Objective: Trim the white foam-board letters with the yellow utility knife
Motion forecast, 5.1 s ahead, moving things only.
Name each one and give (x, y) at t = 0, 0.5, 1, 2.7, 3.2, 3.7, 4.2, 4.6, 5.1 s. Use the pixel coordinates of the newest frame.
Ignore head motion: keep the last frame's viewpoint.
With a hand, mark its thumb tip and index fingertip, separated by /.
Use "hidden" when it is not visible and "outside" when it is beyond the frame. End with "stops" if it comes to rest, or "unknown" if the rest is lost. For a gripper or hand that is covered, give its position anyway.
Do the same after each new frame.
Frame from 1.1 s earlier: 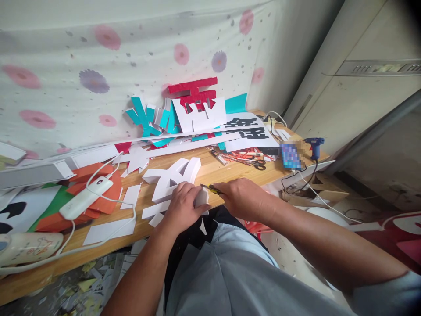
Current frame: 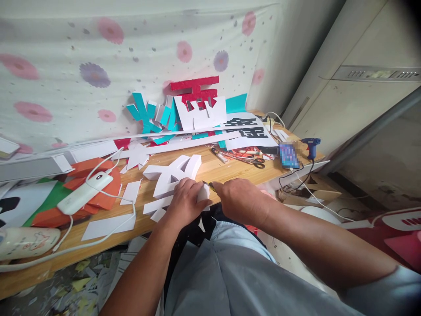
yellow and black utility knife: (213, 186) (214, 189) (213, 189) (216, 194) (223, 191) (224, 194) (217, 196) stops
left hand: (211, 201)/(205, 186) (211, 200)/(205, 187) (212, 200)/(205, 188) (210, 200)/(206, 186) (203, 196)/(201, 184) (206, 204)/(207, 188) stops
right hand: (223, 197)/(218, 190) (225, 199)/(219, 192) (224, 200)/(217, 192) (230, 210)/(222, 200) (232, 202)/(226, 186) (229, 206)/(224, 190) (226, 212)/(217, 195) (225, 213)/(217, 196) (223, 215)/(217, 195)

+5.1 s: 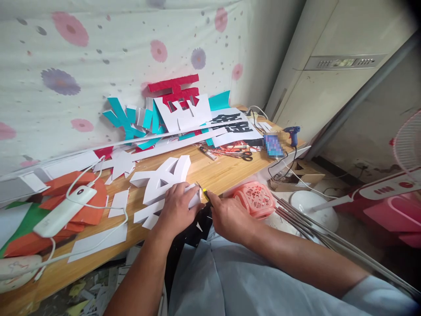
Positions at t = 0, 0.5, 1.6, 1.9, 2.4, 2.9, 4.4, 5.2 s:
white foam-board character: (162, 184) (163, 184) (166, 182) (167, 180) (180, 177) (180, 176) (174, 177) (160, 171)
yellow and black utility knife: (206, 193) (206, 194) (206, 195) (217, 195) (222, 192) (218, 196) (214, 199) (212, 204)
left hand: (199, 202)/(200, 187) (199, 201)/(200, 188) (197, 201)/(196, 187) (203, 204)/(196, 183) (181, 212)/(193, 190) (190, 200)/(192, 188) (172, 201)/(163, 194) (126, 190)/(125, 188)
right hand: (216, 212)/(208, 193) (217, 216)/(208, 194) (217, 215)/(209, 195) (223, 208)/(218, 191) (224, 202)/(220, 193) (223, 205)/(218, 199) (220, 207)/(212, 195) (218, 214)/(210, 199)

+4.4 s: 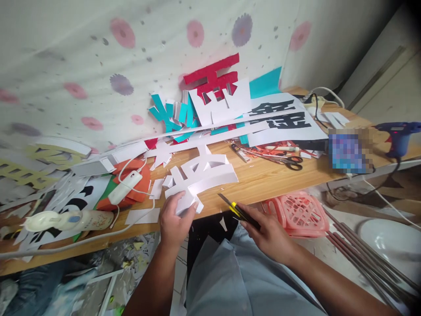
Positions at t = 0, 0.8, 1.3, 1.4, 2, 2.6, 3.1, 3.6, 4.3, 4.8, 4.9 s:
white foam-board character: (197, 178) (182, 174) (201, 181) (206, 182) (207, 186) (208, 186) (209, 185) stops
yellow and black utility knife: (237, 211) (234, 217) (237, 214) (237, 215) (233, 218) (234, 217) (222, 218) stops
left hand: (194, 203)/(186, 193) (151, 191)/(154, 185) (197, 206)/(192, 197) (202, 211)/(198, 200) (193, 219)/(181, 202) (189, 242)/(190, 239) (204, 215)/(206, 212) (208, 215)/(211, 212) stops
right hand: (243, 223)/(236, 205) (239, 231)/(232, 210) (242, 228)/(238, 207) (241, 229)/(238, 209) (236, 229)/(233, 213) (235, 230)/(231, 216) (225, 232)/(220, 219) (228, 234)/(221, 218) stops

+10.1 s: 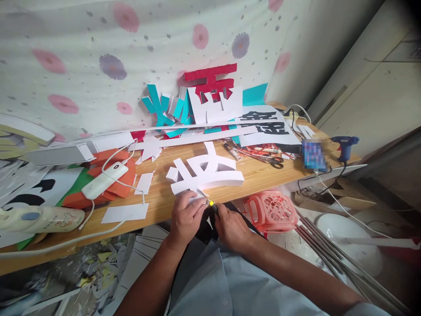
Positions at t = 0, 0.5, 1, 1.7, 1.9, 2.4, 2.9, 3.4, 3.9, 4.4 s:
yellow and black utility knife: (213, 205) (214, 206) (219, 204) (214, 205) (214, 205) (220, 205) (228, 198) (225, 209) (221, 207) (219, 207)
right hand: (219, 217)/(215, 211) (219, 217)/(214, 211) (221, 216)/(217, 206) (219, 217)/(215, 209) (220, 217)/(216, 210) (226, 219)/(221, 212) (230, 208)/(225, 199) (228, 219)/(223, 209) (226, 218)/(221, 205) (225, 218)/(220, 203)

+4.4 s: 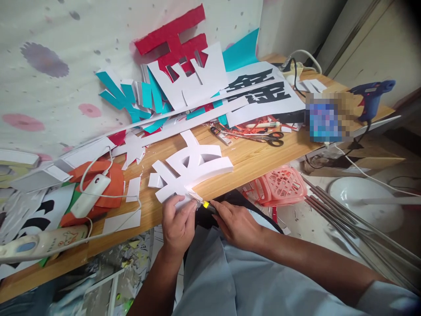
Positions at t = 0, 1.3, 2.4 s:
yellow and black utility knife: (209, 206) (207, 205) (221, 196)
right hand: (216, 217)/(209, 202) (214, 215)/(207, 201) (224, 211)/(218, 189)

